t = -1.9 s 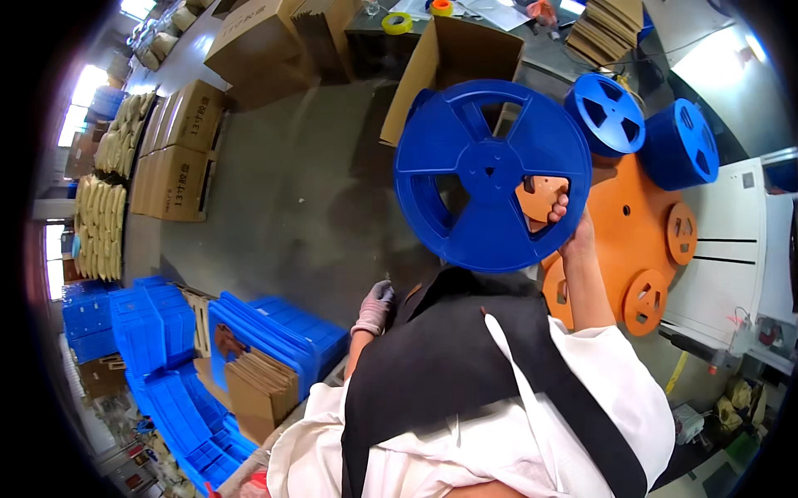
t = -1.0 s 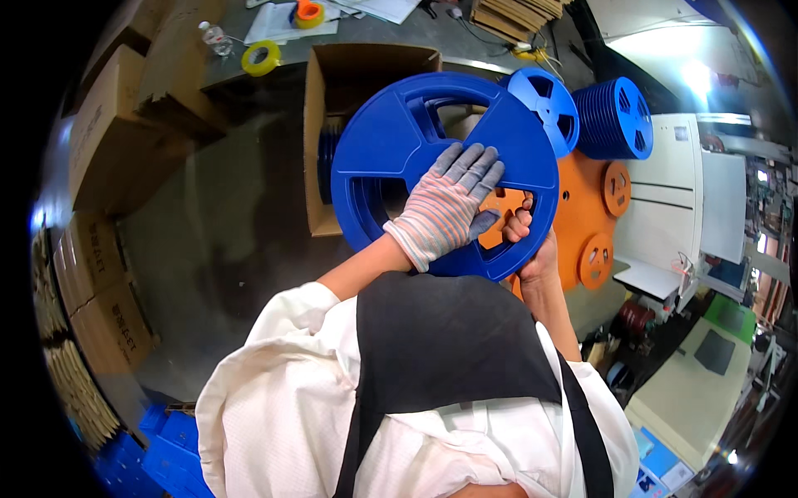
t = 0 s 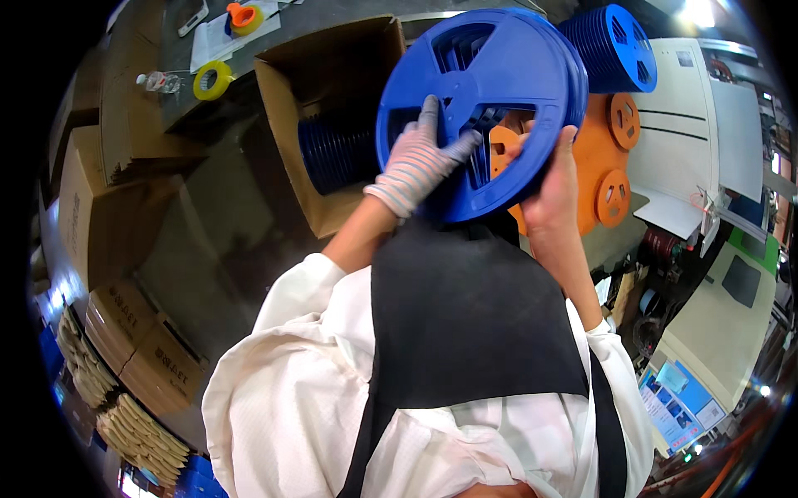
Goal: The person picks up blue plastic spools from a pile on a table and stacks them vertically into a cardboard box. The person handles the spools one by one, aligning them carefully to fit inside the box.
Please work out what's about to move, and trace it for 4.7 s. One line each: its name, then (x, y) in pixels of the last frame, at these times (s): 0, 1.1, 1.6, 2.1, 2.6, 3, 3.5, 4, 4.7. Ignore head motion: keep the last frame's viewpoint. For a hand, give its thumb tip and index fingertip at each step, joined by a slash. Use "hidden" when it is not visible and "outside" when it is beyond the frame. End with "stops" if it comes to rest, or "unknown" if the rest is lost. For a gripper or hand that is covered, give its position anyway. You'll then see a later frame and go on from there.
blue plastic spool: (464, 110) (251, 138) (320, 137) (370, 104) (373, 93) hidden hidden hidden hidden
blue plastic spool: hidden (527, 109) (532, 142) (547, 162) (552, 155) (490, 141) (470, 145) (413, 100) (342, 109)
blue plastic spool: hidden hidden hidden hidden hidden hidden hidden (481, 85) (516, 136)
left hand: (462, 135)/(418, 97) (235, 183)/(273, 136) (315, 139)/(336, 134) (364, 113)/(375, 116) (360, 132)/(365, 117) (531, 153)/(530, 113) (438, 133)/(428, 110) (422, 124)/(403, 94) (324, 118)/(371, 106)
right hand: (570, 129)/(531, 126) (635, 175)/(611, 150) (628, 193)/(603, 173) (632, 205)/(608, 189) (634, 192)/(610, 178) (594, 157)/(560, 146) (585, 151)/(546, 138) (535, 121)/(502, 103) (587, 147)/(565, 135)

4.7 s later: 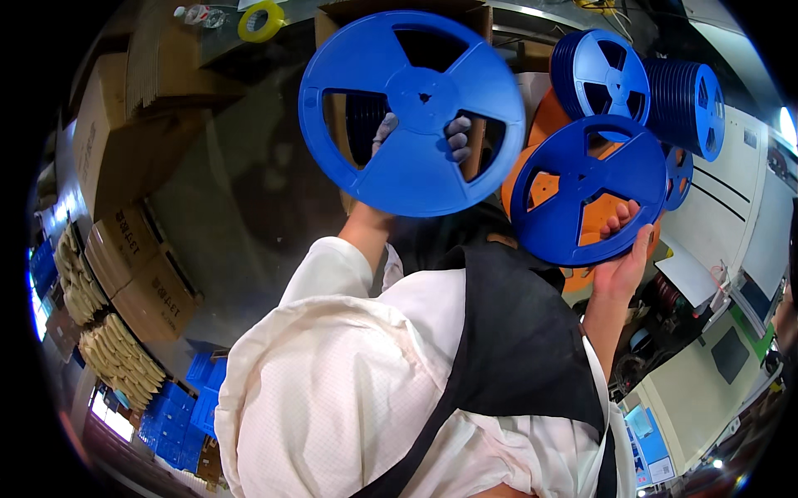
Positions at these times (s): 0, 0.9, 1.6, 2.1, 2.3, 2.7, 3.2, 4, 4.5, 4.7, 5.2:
blue plastic spool: (418, 107) (433, 80) hidden hidden hidden hidden hidden hidden hidden hidden hidden
blue plastic spool: (586, 187) (599, 179) (537, 171) (555, 137) (534, 139) (439, 125) (412, 115) (427, 85) hidden hidden hidden
left hand: (396, 113)/(450, 110) (418, 93)/(430, 90) (572, 207)/(588, 159) (439, 117)/(427, 91) (519, 168)/(493, 117) (403, 126)/(482, 128) (414, 117)/(421, 126) (412, 134)/(415, 125) (400, 218)/(399, 218) (407, 211)/(404, 208) (391, 223)/(391, 217)
right hand: (650, 227)/(632, 203) (638, 227)/(624, 207) (639, 239)/(609, 213) (654, 231)/(629, 190) (619, 229)/(567, 162) (616, 225)/(597, 202) (596, 219)/(579, 205) (595, 187)/(587, 178) (551, 111)/(564, 93) (560, 114)/(565, 106) (552, 114)/(561, 102)

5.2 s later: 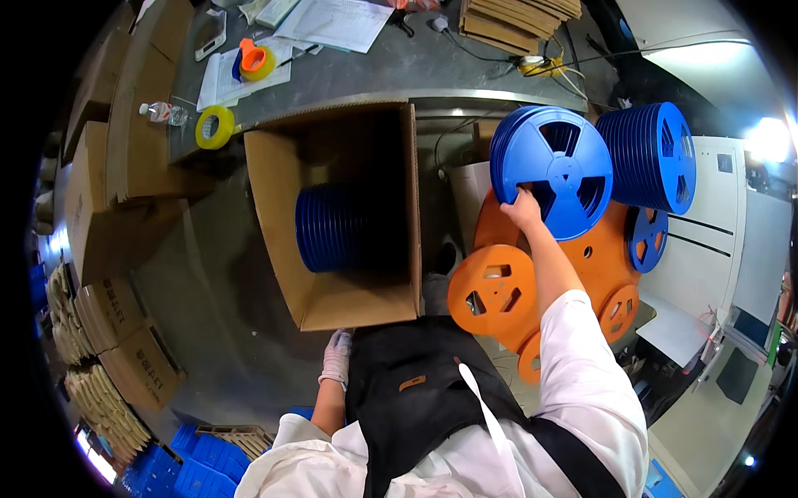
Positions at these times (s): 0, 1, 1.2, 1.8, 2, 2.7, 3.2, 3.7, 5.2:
blue plastic spool: (560, 171) (295, 449) (306, 445) (352, 403) (357, 399) (294, 343) (262, 289) (324, 223) hidden
blue plastic spool: hidden hidden hidden hidden hidden (467, 352) (477, 335) (498, 328) (454, 334)
left hand: (344, 334)/(345, 327) (418, 376)/(383, 313) (365, 330)/(337, 274) (276, 278)/(262, 252) (330, 353)/(329, 321) (296, 362)/(298, 346) (264, 336)/(268, 315) (339, 247)/(335, 242) (494, 364)/(518, 315)
right hand: (502, 207)/(513, 191) (513, 437)/(496, 407) (513, 450)/(505, 417) (542, 411)/(530, 389) (545, 399)/(528, 382) (588, 354)/(553, 352) (586, 355)/(560, 356) (580, 355)/(561, 354) (588, 409)/(536, 401)

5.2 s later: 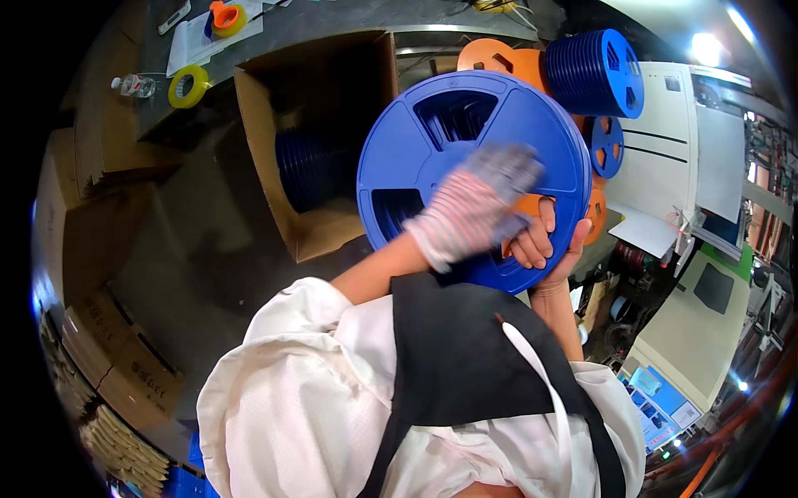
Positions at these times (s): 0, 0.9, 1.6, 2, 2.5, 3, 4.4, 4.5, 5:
blue plastic spool: (471, 181) (376, 122) (320, 135) (335, 121) hidden hidden hidden hidden hidden
blue plastic spool: hidden (512, 177) (499, 183) (507, 184) (510, 163) (494, 174) (306, 148) (307, 143) (334, 123)
left hand: (507, 207)/(519, 157) (344, 219)/(345, 199) (327, 174)/(324, 169) (341, 153)/(333, 144) (432, 139)/(418, 104) (405, 191)/(408, 156) (315, 183)/(311, 174) (316, 177)/(312, 170) (338, 154)/(329, 142)
right hand: (597, 221)/(554, 226) (577, 177)/(549, 179) (560, 198)/(543, 200) (562, 205)/(546, 205) (608, 224)/(576, 223) (610, 223)/(577, 226) (569, 188)/(545, 188) (569, 188)/(545, 189) (577, 201)/(548, 195)

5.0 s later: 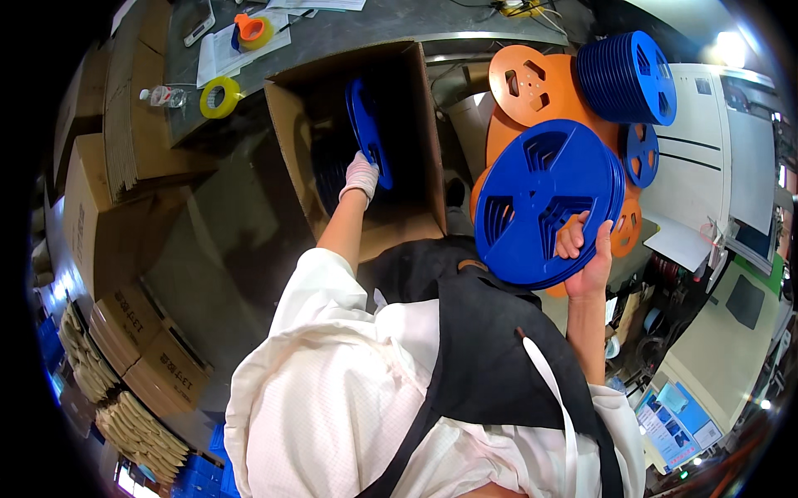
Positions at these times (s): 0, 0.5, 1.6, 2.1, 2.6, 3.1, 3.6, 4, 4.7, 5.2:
blue plastic spool: (540, 199) (517, 194) (423, 148) (362, 172) (362, 137) (371, 120) hidden hidden hidden hidden
blue plastic spool: hidden hidden (561, 210) (548, 212) (552, 217) (563, 201) (487, 218) (511, 196) (425, 159) (329, 170)
blue plastic spool: hidden hidden hidden hidden hidden hidden hidden hidden (553, 207) (526, 201)
left hand: (374, 164)/(365, 152) (539, 197)/(528, 144) (378, 235)/(381, 215) (365, 216)/(360, 203) (370, 161)/(362, 161) (373, 183)/(351, 167) (466, 198)/(452, 156) (429, 264)/(445, 232) (368, 240)/(372, 221) (346, 210)/(342, 201)
right hand: (612, 221)/(583, 215) (643, 248)/(609, 245) (624, 211)/(589, 200) (619, 222)/(589, 215) (612, 232)/(585, 227) (646, 247)/(617, 237) (615, 256)/(581, 269) (649, 228)/(619, 232) (584, 205)/(571, 204) (573, 212)/(562, 223)

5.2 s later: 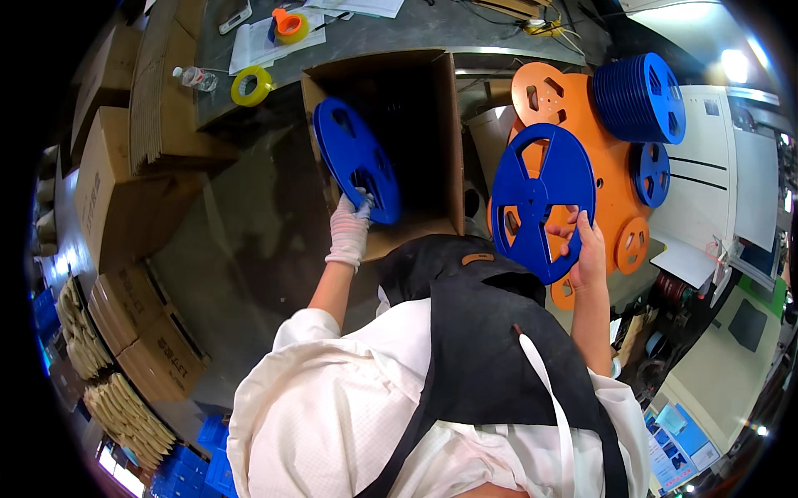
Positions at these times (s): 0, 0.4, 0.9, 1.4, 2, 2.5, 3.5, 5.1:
blue plastic spool: (357, 161) (372, 135) (392, 123) hidden hidden hidden hidden hidden
blue plastic spool: (541, 199) (544, 206) (559, 178) (497, 187) (436, 146) (412, 166) (404, 162) hidden
left hand: (369, 200)/(366, 192) (376, 162)/(369, 158) (401, 152)/(374, 132) (510, 196)/(515, 152) (457, 181)/(457, 163) (377, 177)/(444, 168) (371, 169)/(435, 161) (381, 223)/(377, 211)
right hand: (584, 211)/(574, 221) (584, 220)/(574, 230) (626, 231)/(603, 229) (601, 233)/(575, 251) (509, 301)/(466, 194) (592, 208)/(581, 188) (559, 205)/(546, 193) (479, 229)/(509, 218)

